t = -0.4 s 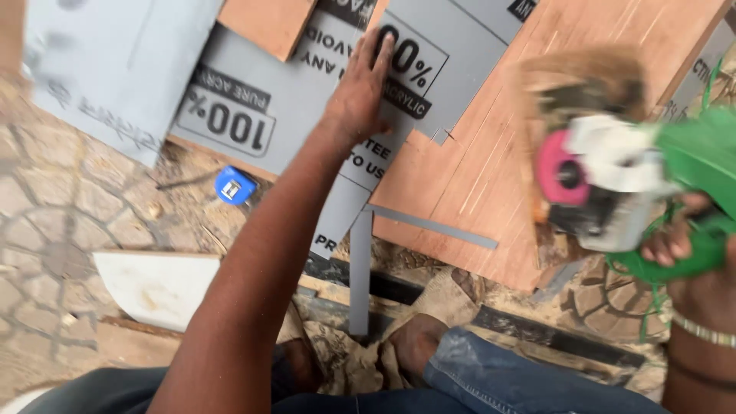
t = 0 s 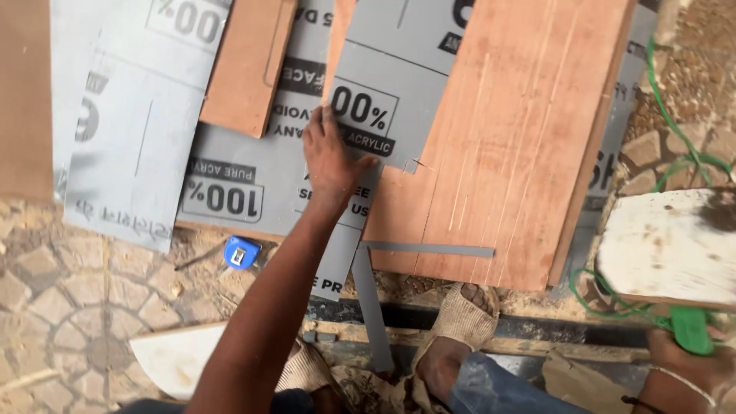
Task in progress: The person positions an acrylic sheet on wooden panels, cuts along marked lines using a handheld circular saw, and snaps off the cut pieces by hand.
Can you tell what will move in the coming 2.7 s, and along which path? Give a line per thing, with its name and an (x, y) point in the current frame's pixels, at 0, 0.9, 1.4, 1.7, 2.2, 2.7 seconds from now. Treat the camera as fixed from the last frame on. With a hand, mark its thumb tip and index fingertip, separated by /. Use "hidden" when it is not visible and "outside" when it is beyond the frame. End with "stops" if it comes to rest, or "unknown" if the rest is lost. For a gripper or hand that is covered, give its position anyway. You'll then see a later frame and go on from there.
long grey notched acrylic sheet: (377, 121) (378, 89) (378, 90) (390, 90) (406, 94) (408, 85)
left hand: (373, 163)/(322, 105) (357, 151)/(310, 113) (363, 147)/(307, 114) (361, 131)/(333, 134) (367, 116)/(369, 129) (371, 110)/(371, 124)
right hand: (729, 318)/(702, 295) (469, 215)/(461, 204) (424, 163)/(413, 161) (430, 164)/(421, 162) (460, 147)/(451, 155) (437, 176)/(444, 151)

